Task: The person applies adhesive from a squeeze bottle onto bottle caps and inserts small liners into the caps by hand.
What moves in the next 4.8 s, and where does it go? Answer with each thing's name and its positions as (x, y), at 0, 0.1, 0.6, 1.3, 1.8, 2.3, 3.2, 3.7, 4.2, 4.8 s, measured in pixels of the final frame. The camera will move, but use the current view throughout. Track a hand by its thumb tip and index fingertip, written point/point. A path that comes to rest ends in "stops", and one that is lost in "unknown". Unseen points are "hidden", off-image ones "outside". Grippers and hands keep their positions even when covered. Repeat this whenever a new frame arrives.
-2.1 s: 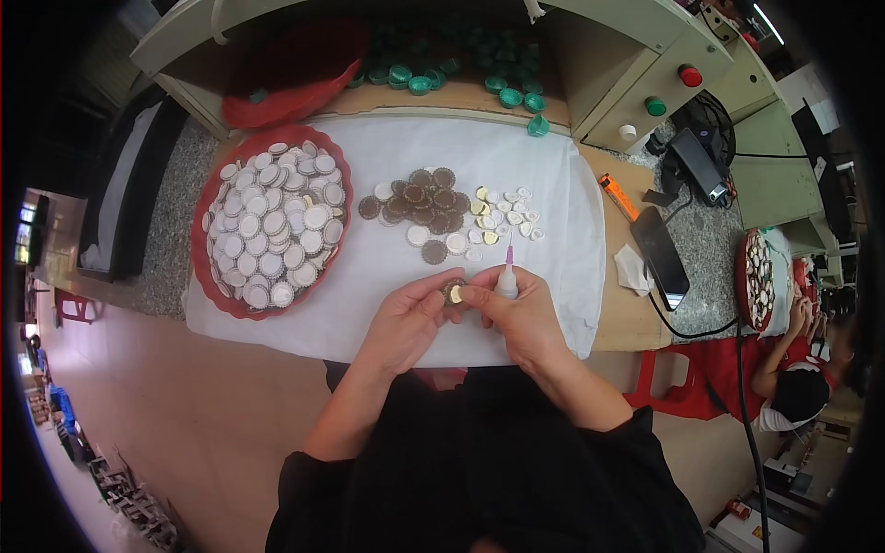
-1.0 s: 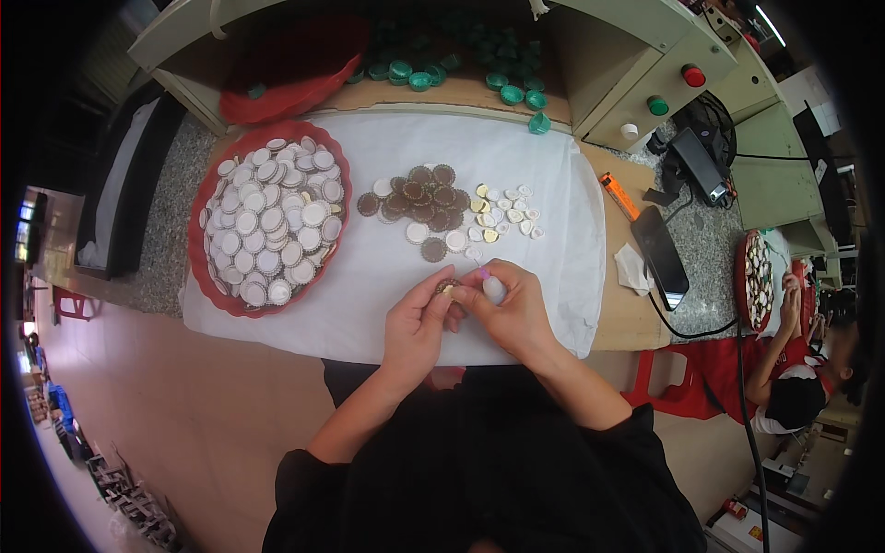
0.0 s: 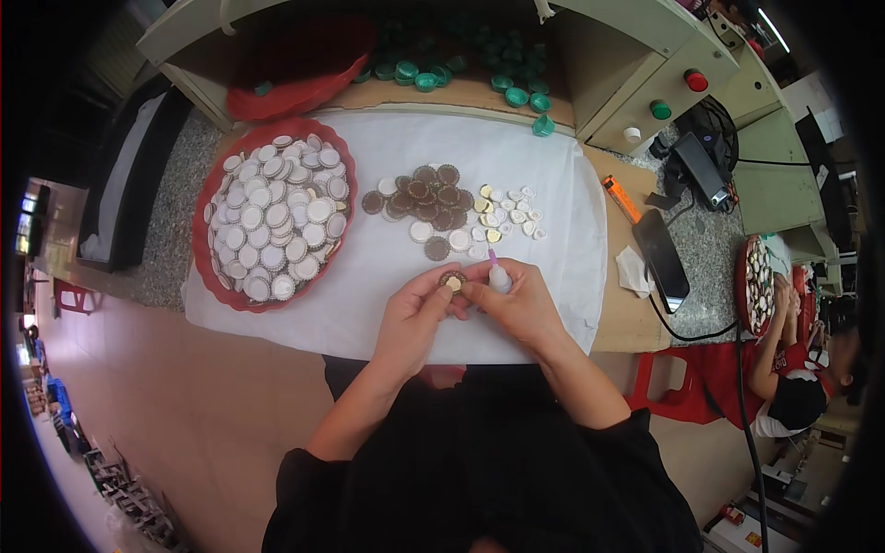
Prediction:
glue squeeze bottle with purple nozzle: (499, 278) (501, 279) (500, 285) (504, 276) (515, 276) (502, 278) (541, 251) (517, 275) stops
brown and white cap: (452, 282) (454, 285) (452, 286) (460, 284) (323, 208) hidden hidden hidden hidden hidden
brown and white cap: (437, 249) (437, 249) (437, 249) (437, 249) (437, 249) (440, 248) (449, 271) stops
left hand: (447, 289)/(460, 269) (450, 292)/(462, 274) (456, 286)/(467, 278) (464, 295)/(467, 272) (333, 240)/(329, 214) (442, 258)/(433, 238) (434, 266)/(459, 252) unknown
right hand: (469, 287)/(465, 281) (468, 290)/(465, 283) (467, 296)/(465, 290) (474, 285)/(470, 282) (486, 283)/(485, 279) (498, 278)/(491, 262) (544, 253)/(545, 233) (518, 280)/(521, 262) stops

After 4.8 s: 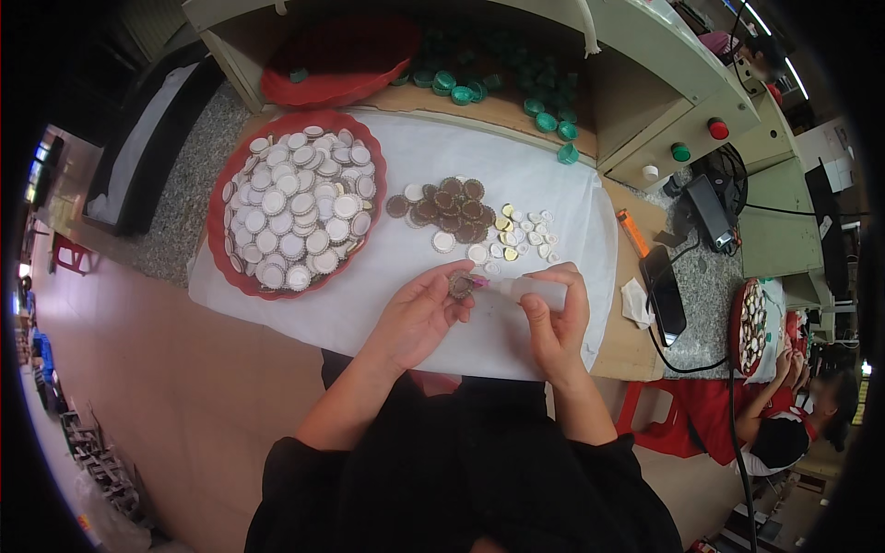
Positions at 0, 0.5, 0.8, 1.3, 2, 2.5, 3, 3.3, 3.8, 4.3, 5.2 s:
glue squeeze bottle with purple nozzle: (532, 292) (527, 311) (525, 312) (589, 269) (570, 253) (529, 298) (514, 299) (515, 296) (516, 292) (505, 298) (518, 288)
brown and white cap: (459, 283) (462, 284) (462, 286) (463, 290) (467, 288) (464, 292) (469, 300) (471, 301) (472, 297) (466, 294) (479, 290)
small gold and white liner: (552, 257) (552, 257) (552, 257) (552, 257) (515, 284) (486, 305) (470, 305) (471, 303) (472, 299) (464, 295) (476, 292)
left hand: (440, 277)/(473, 269) (448, 282)/(470, 267) (451, 285)/(470, 268) (448, 288)/(469, 273) (448, 284)/(474, 273) (445, 283)/(476, 278) (451, 287)/(480, 285) (453, 291)/(481, 288) (460, 296)/(482, 281) (463, 301)/(477, 282) (471, 301)/(477, 270)
right hand: (526, 298)/(539, 279) (515, 318)/(534, 295) (511, 321)/(532, 297) (582, 278)/(589, 250) (563, 264)/(571, 256) (499, 309)/(503, 295) (481, 310)/(491, 297) (482, 307)/(492, 294) (479, 299)/(481, 288) (475, 301)/(478, 296) (489, 292)/(487, 294)

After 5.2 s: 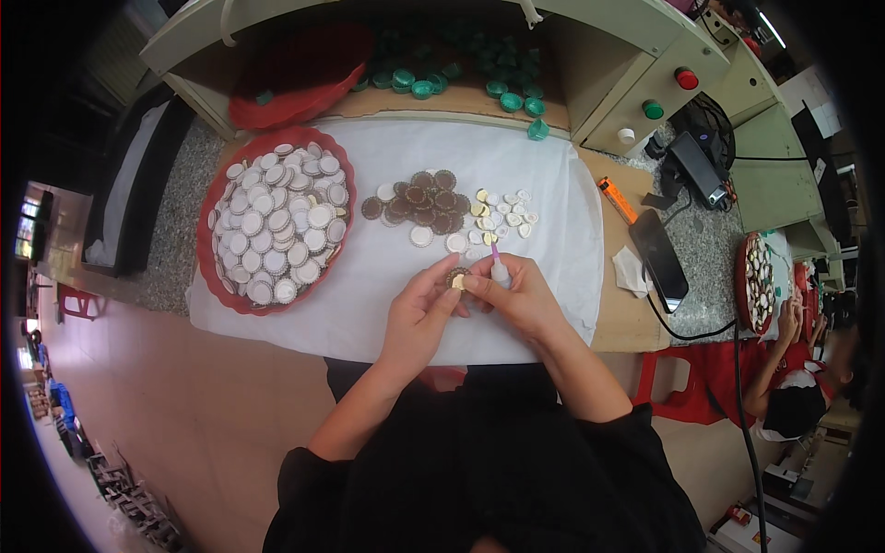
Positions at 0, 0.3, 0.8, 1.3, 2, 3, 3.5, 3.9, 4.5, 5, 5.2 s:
glue squeeze bottle with purple nozzle: (501, 272) (499, 274) (495, 278) (494, 282) (497, 275) (501, 269) (494, 280) (501, 271) (528, 262) (525, 270) (516, 280)
brown and white cap: (459, 279) (454, 279) (453, 280) (451, 285) (458, 281) (324, 214) hidden hidden hidden hidden hidden
brown and white cap: (420, 235) (420, 235) (420, 235) (420, 235) (420, 235) (420, 235) (424, 237) (413, 269) (440, 274) stops
left hand: (455, 291)/(458, 260) (449, 287)/(457, 268) (451, 285)/(459, 270) (456, 287)/(459, 277) (463, 293)/(460, 280) (338, 249)/(336, 225) (430, 253)/(426, 228) (393, 266)/(423, 252) (419, 273)/(446, 252) stops
right hand: (471, 280)/(471, 282) (469, 286)/(467, 285) (470, 289)/(468, 287) (467, 292)/(465, 286) (471, 282)/(465, 280) (492, 284)/(482, 270) (494, 271)/(485, 254) (508, 259)/(497, 243) (530, 265)/(530, 245) (529, 272)/(527, 255) (514, 286)/(518, 267)

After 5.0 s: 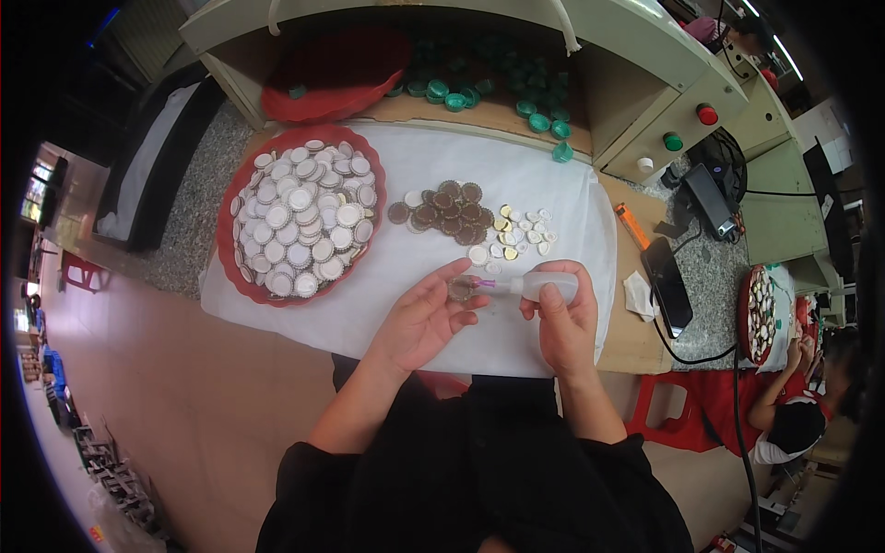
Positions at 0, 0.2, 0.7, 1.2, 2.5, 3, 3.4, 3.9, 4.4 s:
glue squeeze bottle with purple nozzle: (543, 286) (534, 295) (528, 298) (527, 298) (555, 301) (596, 247) (554, 250) (535, 291) (522, 295)
brown and white cap: (460, 288) (461, 287) (460, 288) (460, 285) (463, 286) (464, 290) (464, 291) (469, 295) (474, 301)
small gold and white liner: (543, 249) (543, 249) (543, 249) (543, 249) (543, 249) (543, 249) (521, 269) (487, 297) (474, 304)
left hand: (442, 283)/(469, 266) (442, 283)/(469, 267) (443, 284)/(470, 266) (444, 286)/(469, 266) (450, 292)/(468, 268) (450, 299)/(465, 272) (450, 299)/(467, 273) (454, 300)/(473, 278) (460, 305)/(479, 284)
right hand: (547, 287)/(546, 271) (532, 300)/(536, 283) (522, 304)/(530, 288) (519, 304)/(533, 284) (544, 310)/(559, 283) (576, 260)/(585, 244) (551, 257)/(554, 243) (498, 300)/(496, 287) (483, 307)/(491, 293)

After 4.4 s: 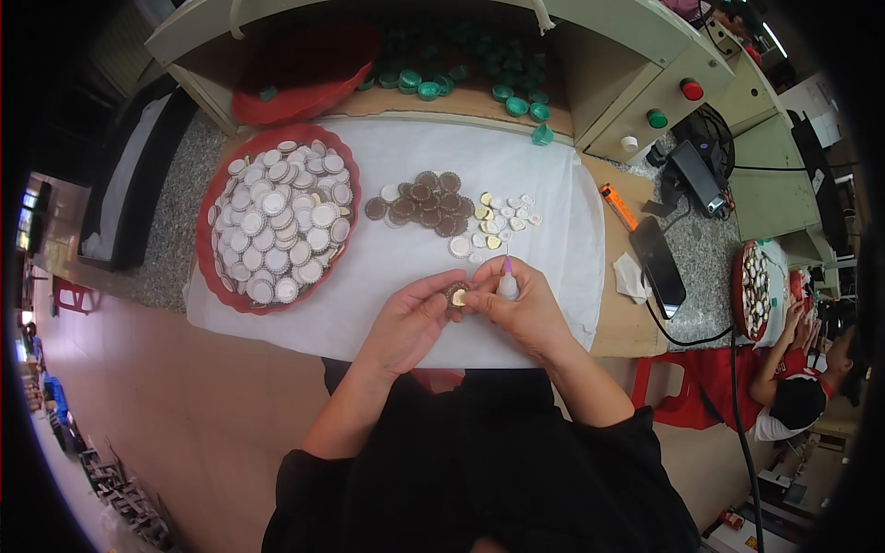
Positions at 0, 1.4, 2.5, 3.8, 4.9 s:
glue squeeze bottle with purple nozzle: (507, 285) (500, 283) (520, 274) (526, 272) (514, 281)
brown and white cap: (459, 246) (459, 246) (459, 246) (438, 268) (439, 276)
left hand: (445, 299)/(463, 276) (451, 289)/(456, 268) (451, 288)/(448, 261) (417, 260)/(444, 246) (417, 268)/(454, 261)
right hand: (468, 299)/(476, 284) (467, 291)/(464, 283) (490, 286)/(486, 275) (534, 263)/(521, 243) (505, 289)/(515, 268)

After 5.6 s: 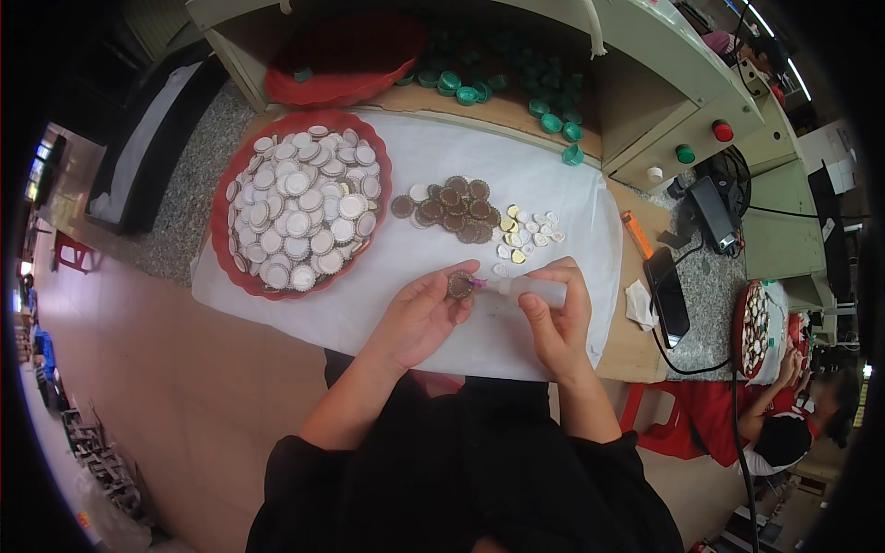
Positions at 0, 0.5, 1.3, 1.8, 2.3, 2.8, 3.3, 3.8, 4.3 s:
glue squeeze bottle with purple nozzle: (532, 292) (527, 307) (582, 279) (560, 253) (535, 249) (522, 295) (515, 297) stops
small gold and white liner: (517, 256) (517, 256) (517, 256) (517, 256) (499, 276) (478, 299) (471, 299) stops
right hand: (524, 298)/(538, 279) (514, 315)/(536, 294) (572, 297)/(579, 268) (542, 263)/(547, 251) (530, 260)/(526, 248) (490, 301)/(488, 299) (482, 302)/(483, 302) stops

